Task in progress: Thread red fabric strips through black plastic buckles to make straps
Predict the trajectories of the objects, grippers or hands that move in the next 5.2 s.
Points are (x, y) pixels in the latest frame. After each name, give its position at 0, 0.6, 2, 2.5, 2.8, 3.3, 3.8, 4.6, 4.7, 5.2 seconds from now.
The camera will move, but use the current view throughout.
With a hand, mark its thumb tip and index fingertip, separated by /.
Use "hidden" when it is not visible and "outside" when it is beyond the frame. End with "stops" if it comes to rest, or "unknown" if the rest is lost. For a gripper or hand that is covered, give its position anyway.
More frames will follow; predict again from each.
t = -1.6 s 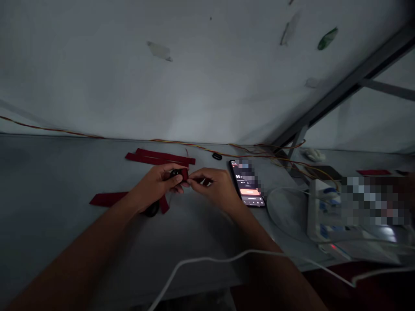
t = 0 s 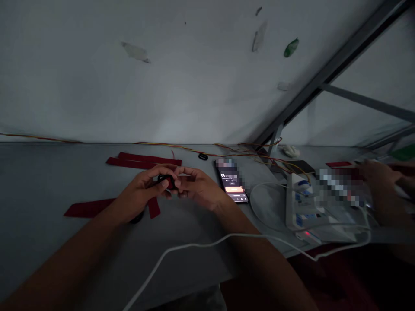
red fabric strap with black buckles: (161, 183) (166, 184) (121, 182) (117, 185) (111, 185) (117, 186) (111, 185) (103, 184) stops
red fabric strip: (137, 164) (137, 164) (137, 164) (137, 164) (137, 164) (137, 164) (137, 164) (133, 173) (133, 174) (159, 172)
black plastic slider buckle: hidden hidden (219, 210) (219, 210) (219, 210) (219, 210) (200, 198) (179, 172) stops
left hand: (172, 182)/(177, 179) (174, 185)/(180, 180) (125, 181)/(134, 179) (122, 185)/(133, 181) (120, 186)/(130, 177) (126, 184)/(133, 184) (127, 189)/(134, 190) (167, 173)/(167, 169) (168, 172)/(170, 169) (174, 174)/(177, 172)
right hand: (176, 183)/(175, 176) (178, 180)/(183, 179) (160, 189)/(152, 188) (158, 188)/(150, 186) (184, 191)/(178, 185) (230, 231)/(232, 220) (202, 203)/(200, 202) (180, 171)/(180, 169) (180, 171)/(179, 170) (183, 175)/(180, 174)

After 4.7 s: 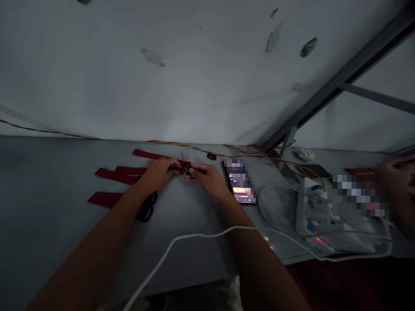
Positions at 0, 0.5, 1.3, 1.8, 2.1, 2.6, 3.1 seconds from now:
red fabric strip: (145, 170) (171, 169) (174, 167) (183, 165) (186, 172) (180, 178) (179, 177)
black plastic slider buckle: (187, 170) (190, 172) (186, 166) (192, 165) (190, 174) (186, 180) (186, 181)
left hand: (177, 169)/(179, 167) (185, 171)/(187, 170) (188, 168)/(189, 159) (184, 166)/(179, 167) (189, 173)/(183, 176) (213, 211)/(206, 211) unknown
right hand: (189, 169)/(188, 168) (193, 172)/(190, 172) (190, 170)/(188, 163) (205, 160)/(211, 166) (195, 170)/(204, 175) (201, 171)/(207, 176) (192, 172)/(190, 167)

